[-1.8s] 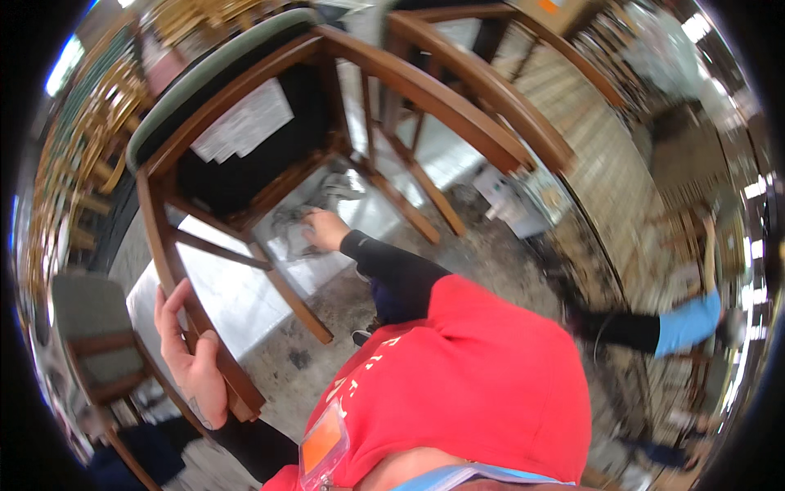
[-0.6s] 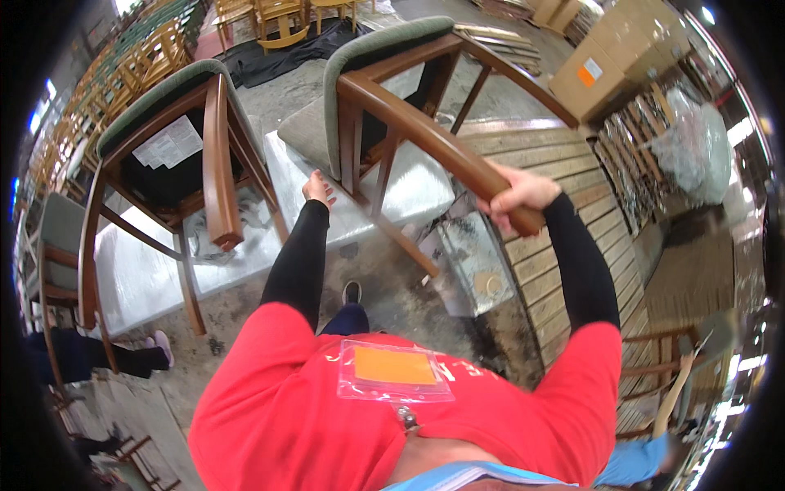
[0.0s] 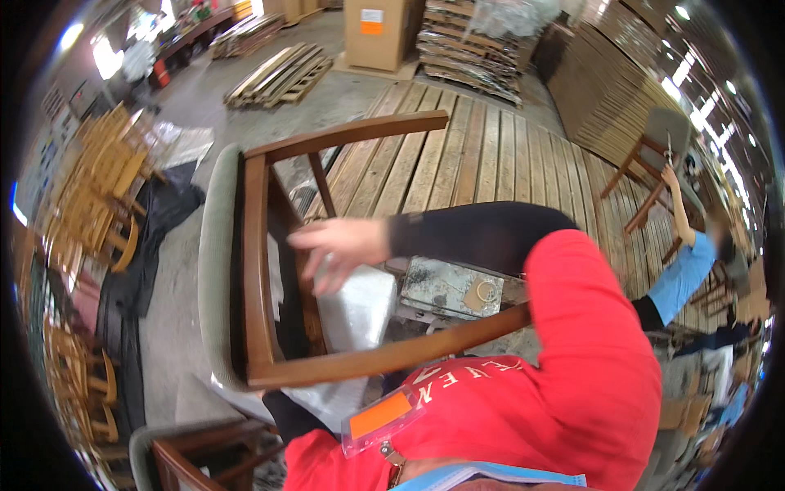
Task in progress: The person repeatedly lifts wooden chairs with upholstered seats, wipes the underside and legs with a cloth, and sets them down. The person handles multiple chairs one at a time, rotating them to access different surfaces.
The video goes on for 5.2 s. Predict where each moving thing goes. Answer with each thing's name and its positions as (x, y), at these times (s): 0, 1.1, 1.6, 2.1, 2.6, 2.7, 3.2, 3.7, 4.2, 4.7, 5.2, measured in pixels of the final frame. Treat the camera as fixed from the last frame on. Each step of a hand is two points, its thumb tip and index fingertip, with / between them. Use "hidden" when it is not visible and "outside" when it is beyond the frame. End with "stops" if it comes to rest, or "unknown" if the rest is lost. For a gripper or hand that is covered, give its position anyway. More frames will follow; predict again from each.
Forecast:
wooden chair with green upholstered seat: (264, 264) (473, 107) (494, 88) (515, 155) stops
wooden chair with green upholstered seat: (202, 460) (202, 460) (202, 460) (202, 460) (190, 466) (196, 469) (240, 390) (248, 357) (239, 331) (248, 346) (217, 391)
left hand: (238, 360)/(248, 349) (380, 29)/(346, 36) (470, 148)/(461, 150) unknown
right hand: (293, 239)/(296, 242) (524, 101)/(516, 102) (511, 104)/(508, 108) (415, 301)/(411, 307) outside/(234, 490) (226, 485)/(240, 484) (347, 294)/(328, 310) (334, 306)/(326, 313) (318, 366)/(297, 364) (311, 356)/(294, 344) (385, 454)/(388, 439)

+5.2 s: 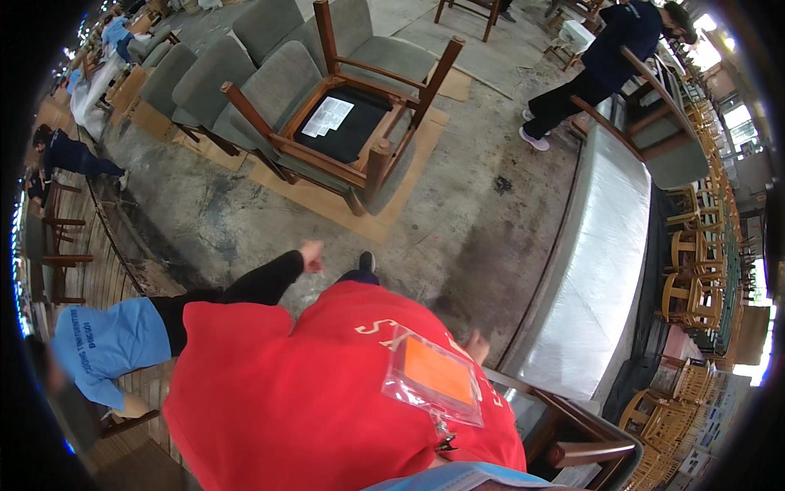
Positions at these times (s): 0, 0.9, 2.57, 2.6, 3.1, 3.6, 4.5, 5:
wooden chair with green upholstered seat: (340, 125) (340, 125) (528, 88) (531, 85) (579, 77) (711, 223) (639, 294) (625, 288)
left hand: (325, 241)/(323, 252) (271, 160)/(269, 169) outside outside unknown
right hand: (476, 324)/(467, 339) (475, 58)/(465, 69) (585, 259)/(566, 246) (583, 265)/(564, 251) (458, 271)/(458, 258) (511, 316)/(514, 310) (510, 322)/(501, 324) (500, 323)/(492, 329)

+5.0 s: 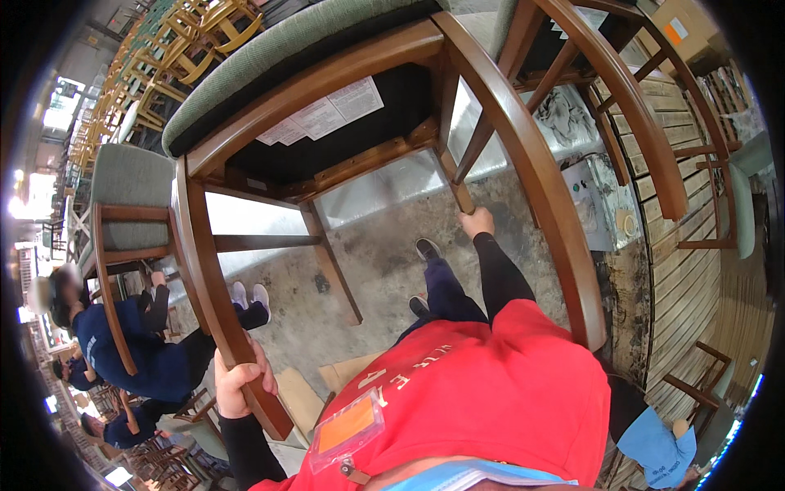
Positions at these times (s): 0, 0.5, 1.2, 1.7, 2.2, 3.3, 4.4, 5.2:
wooden chair with green upholstered seat: (325, 133) (351, 75) (349, 72) (324, 79) (336, 81) (354, 76) (357, 70) (345, 75)
gray cloth: (564, 117) hidden hidden (577, 170) (543, 138) (492, 74) (493, 39) (245, 80)
left hand: (251, 368)/(247, 342) (248, 264)/(255, 266) (228, 229)/(228, 237) (208, 237)/(210, 246) (222, 210)/(215, 231) (230, 255)/(209, 195) (234, 261)/(215, 202) (174, 296)/(171, 249)
right hand: (460, 213)/(468, 211) (474, 176)/(485, 179) (503, 312)/(509, 307) (571, 175)/(576, 168) (533, 150)/(532, 136) (493, 53)/(493, 1) (495, 40)/(506, 9) (218, 110)/(222, 75)

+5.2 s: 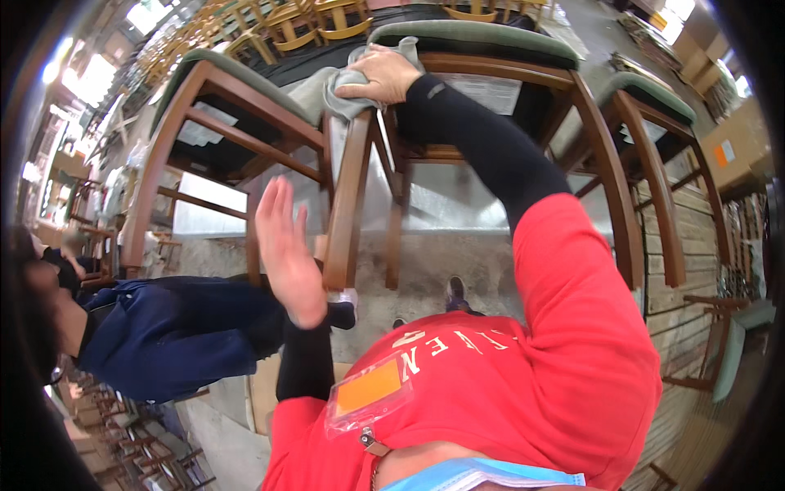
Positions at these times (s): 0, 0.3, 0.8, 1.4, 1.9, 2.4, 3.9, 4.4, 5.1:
wooden chair with green upholstered seat: (472, 110) (472, 110) (472, 110) (472, 110) (472, 110) (458, 109) (445, 99) stops
gray cloth: (350, 86) (281, 254) (287, 289) (330, 173) (369, 189) (536, 152) (506, 137) (499, 118) (472, 90)
left hand: (268, 222)/(269, 186) (260, 346)/(186, 305) (265, 336)/(176, 289) (285, 292)/(215, 230) (324, 234)/(257, 190) (326, 243)/(265, 191) (304, 279)/(286, 211) (306, 272)/(288, 198) (313, 266)/(299, 194)
right hand: (339, 99)/(345, 73) (312, 265)/(289, 232) (296, 292)/(282, 262) (324, 186)/(337, 158) (384, 200)/(392, 183) (515, 141)/(520, 135) (477, 126)/(479, 129) (481, 116)/(500, 107) (415, 86)/(434, 67)

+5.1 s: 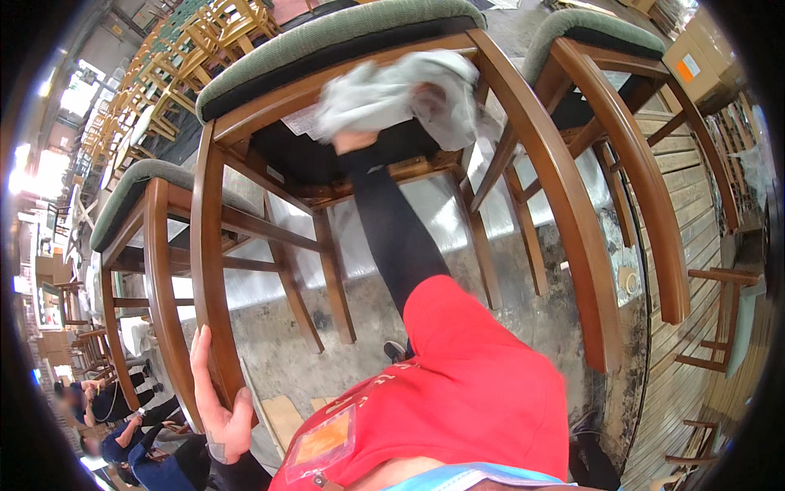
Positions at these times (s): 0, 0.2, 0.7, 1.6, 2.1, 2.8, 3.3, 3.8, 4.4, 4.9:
wooden chair with green upholstered seat: (343, 137) (355, 135) (387, 126) (387, 125) (405, 105) (378, 129) (374, 133) (352, 138) (365, 140) (378, 128)
gray cloth: (399, 96) (256, 139) (261, 131) (313, 205) (329, 206) (332, 198) (335, 203) (330, 203) (421, 178) (428, 168)
left hand: (241, 402)/(204, 333) (243, 413)/(206, 350) (242, 407)/(215, 343) (245, 410)/(223, 347) (239, 419)/(200, 362) (240, 416)/(208, 358) (236, 419)/(199, 356) (233, 408)/(196, 349) (241, 413)/(206, 354) (241, 412)/(209, 349)
right hand: (324, 114)/(339, 82) (271, 164)/(253, 137) (254, 147)/(242, 129) (306, 227)/(289, 216) (305, 225)/(297, 226) (321, 219)/(314, 195) (338, 215)/(337, 201) (326, 211)/(325, 206) (425, 198)/(427, 168) (435, 176)/(438, 158)

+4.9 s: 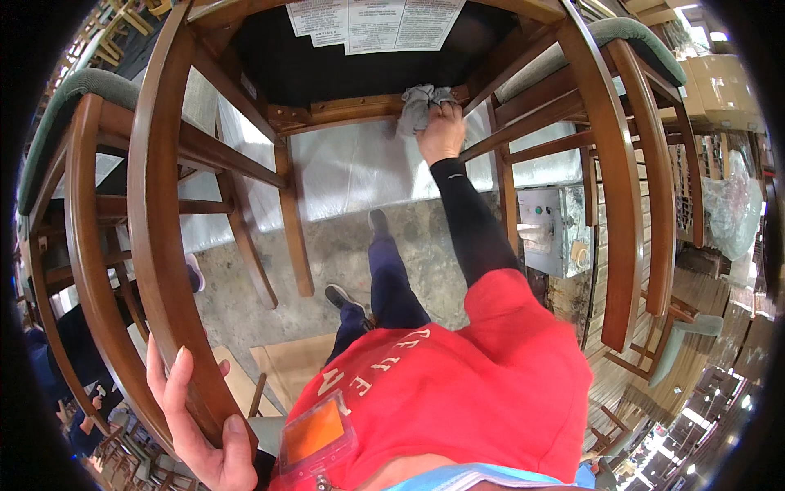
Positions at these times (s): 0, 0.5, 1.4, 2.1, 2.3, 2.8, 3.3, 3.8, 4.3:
wooden chair with green upholstered seat: (374, 52) (367, 58) (377, 54) (367, 83) (368, 78) (352, 57) (364, 52) (374, 46) (364, 46)
gray cloth: (424, 107) (406, 108) (451, 99) (381, 93) (303, 146) (404, 104) (416, 103) (412, 107) (414, 109)
left hand: (230, 425)/(170, 347) (222, 422)/(160, 344) (227, 424)/(167, 345) (231, 431)/(178, 360) (231, 427)/(181, 354) (239, 431)/(191, 361) (227, 419)/(173, 350) (221, 416)/(165, 347) (221, 422)/(161, 348)
right hand: (429, 117)/(438, 99) (427, 113)/(443, 95) (461, 85)/(498, 78) (365, 97)/(400, 79) (306, 144)/(312, 126) (390, 121)/(405, 99) (414, 121)/(429, 95) (397, 124)/(442, 104) (410, 121)/(449, 102)

